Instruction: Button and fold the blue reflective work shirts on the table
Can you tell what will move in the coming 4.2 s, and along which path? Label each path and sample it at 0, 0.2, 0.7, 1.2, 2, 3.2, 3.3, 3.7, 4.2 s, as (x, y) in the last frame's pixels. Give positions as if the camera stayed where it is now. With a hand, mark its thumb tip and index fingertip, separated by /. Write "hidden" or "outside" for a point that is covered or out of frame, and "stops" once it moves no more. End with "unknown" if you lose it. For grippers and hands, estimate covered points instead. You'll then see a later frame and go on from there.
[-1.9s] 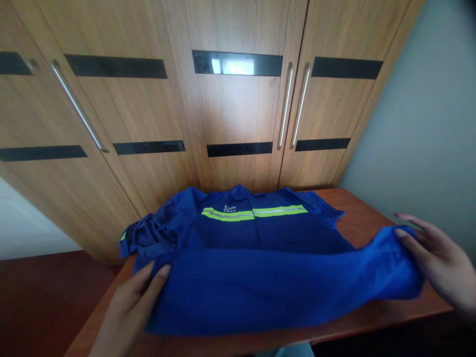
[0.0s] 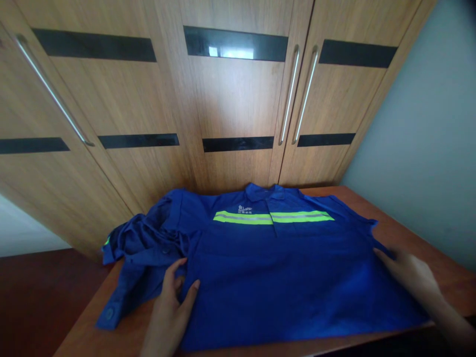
blue work shirt with reflective chest and back stripes: (283, 268) (291, 270) (289, 276) (287, 271) (298, 272) (294, 271) stops
crumpled blue long-sleeved work shirt: (145, 253) (145, 253) (145, 253) (145, 253) (145, 253) (153, 247) stops
left hand: (198, 278)/(187, 260) (203, 299)/(195, 273) (167, 245)/(160, 242) (181, 201)/(173, 189) (232, 271)/(242, 266) (205, 244)/(212, 240) (204, 242)/(214, 238) (213, 247)/(215, 241) (218, 247)/(221, 240)
right hand: (373, 248)/(378, 253) (383, 258)/(388, 262) (294, 257)/(290, 240) (267, 266)/(264, 246) (274, 265)/(267, 243) (274, 261)/(270, 244) stops

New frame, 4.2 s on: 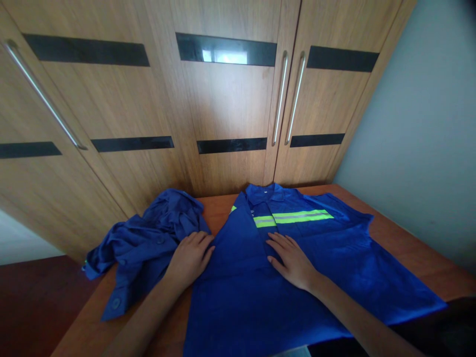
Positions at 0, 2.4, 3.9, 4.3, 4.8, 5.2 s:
left hand: (214, 247)/(217, 240) (218, 245)/(220, 232) (217, 246)/(220, 232) (216, 236)/(219, 227) (221, 235)/(226, 223) (231, 242)/(232, 227)

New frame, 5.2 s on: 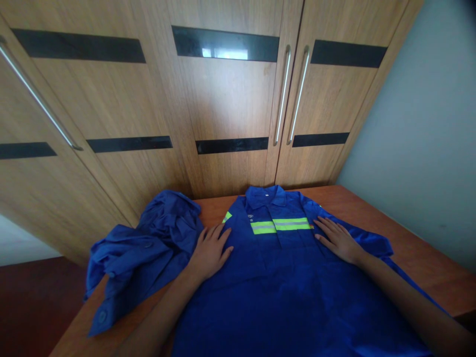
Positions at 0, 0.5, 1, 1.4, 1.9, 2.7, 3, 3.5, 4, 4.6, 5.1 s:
blue work shirt with reflective chest and back stripes: (285, 273) (285, 269) (282, 265) (282, 263) (295, 290) (292, 295) (291, 292) (291, 292) (279, 273) stops
left hand: (231, 246)/(232, 230) (232, 219)/(231, 208) (239, 213)/(238, 213) (237, 206)/(240, 200) (236, 275)/(244, 281) (206, 275)/(223, 274) (199, 249)/(200, 235) (209, 241)/(209, 229) (207, 236)/(208, 231) (210, 242)/(214, 227) (204, 229)/(209, 225)
right hand: (317, 237)/(314, 222) (314, 215)/(311, 213) (303, 204)/(302, 203) (307, 194)/(307, 192) (350, 241)/(349, 240) (355, 255)/(347, 258) (290, 283)/(280, 253) (273, 258)/(268, 235) (253, 291)/(244, 269) (260, 277)/(247, 272) (262, 286)/(245, 272)

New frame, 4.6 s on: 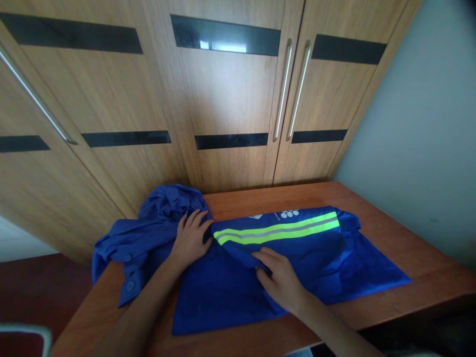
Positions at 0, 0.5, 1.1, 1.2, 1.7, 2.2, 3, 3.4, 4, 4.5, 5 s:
blue work shirt with reflective chest and back stripes: (279, 265) (280, 265) (279, 265) (278, 265) (279, 267) (280, 266) (282, 266) (281, 267) (307, 263) (306, 265) (278, 271)
left hand: (210, 236)/(214, 222) (204, 224)/(209, 220) (201, 226)/(208, 220) (201, 226)/(208, 219) (206, 229)/(213, 225) (192, 248)/(184, 244) (190, 246)/(195, 254) (203, 252)/(199, 237) (265, 236)/(267, 223) (262, 254)/(266, 237) (226, 253)/(238, 240)
right hand: (261, 269)/(248, 264) (262, 277)/(246, 265) (243, 283)/(232, 279) (239, 293)/(230, 282) (290, 269)/(282, 245) (281, 273)/(275, 249) (239, 286)/(232, 266) (239, 275)/(237, 250) (277, 264)/(266, 245) (270, 254)/(264, 234) (247, 275)/(240, 242)

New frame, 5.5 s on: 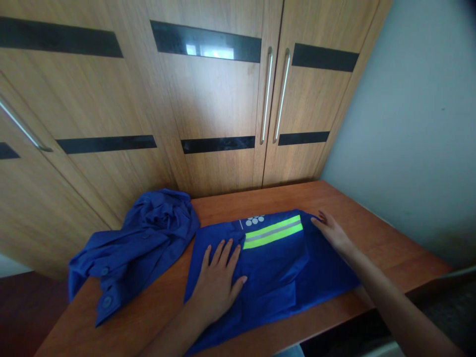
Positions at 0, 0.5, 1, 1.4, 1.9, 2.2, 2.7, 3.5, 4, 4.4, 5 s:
blue work shirt with reflective chest and back stripes: (266, 273) (266, 273) (260, 272) (243, 278) (242, 281) (244, 279) (244, 278) (247, 276) (265, 274) (277, 272) (258, 280)
left hand: (242, 277)/(241, 248) (293, 262)/(291, 238) (298, 271)/(296, 243) (270, 274)/(273, 254) (240, 268)/(245, 245) (242, 271)/(248, 246) (245, 274)/(253, 249) (165, 248)/(158, 235) (199, 252)/(196, 238) (216, 252)/(214, 229) (232, 273)/(235, 245)
right hand: (312, 217)/(315, 210) (318, 220)/(307, 223) (309, 219)/(296, 212) (269, 228)/(271, 213) (251, 251)/(244, 231) (270, 246)/(251, 237) (257, 243)/(250, 226) (270, 233)/(276, 222) (285, 232)/(285, 218) (293, 232)/(294, 222) (241, 252)/(229, 226)

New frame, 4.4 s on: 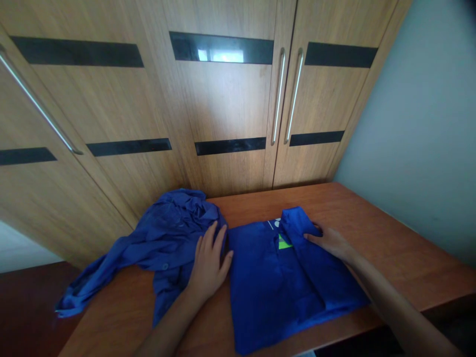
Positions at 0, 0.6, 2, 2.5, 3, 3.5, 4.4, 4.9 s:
blue work shirt with reflective chest and back stripes: (289, 275) (271, 282) (290, 277) (289, 274) (271, 281) (275, 281) (287, 272) (238, 284)
left hand: (229, 252)/(227, 228) (244, 272)/(247, 245) (287, 266)/(267, 244) (259, 239)/(261, 232) (183, 247)/(179, 228) (241, 280)/(245, 254) (295, 267)/(283, 241) (219, 233)/(234, 233)
right hand: (306, 234)/(307, 224) (254, 252)/(242, 226) (313, 242)/(320, 226) (324, 231)/(323, 227) (340, 230)/(335, 229) (351, 224)/(343, 234) (325, 206)/(316, 205) (221, 233)/(225, 215)

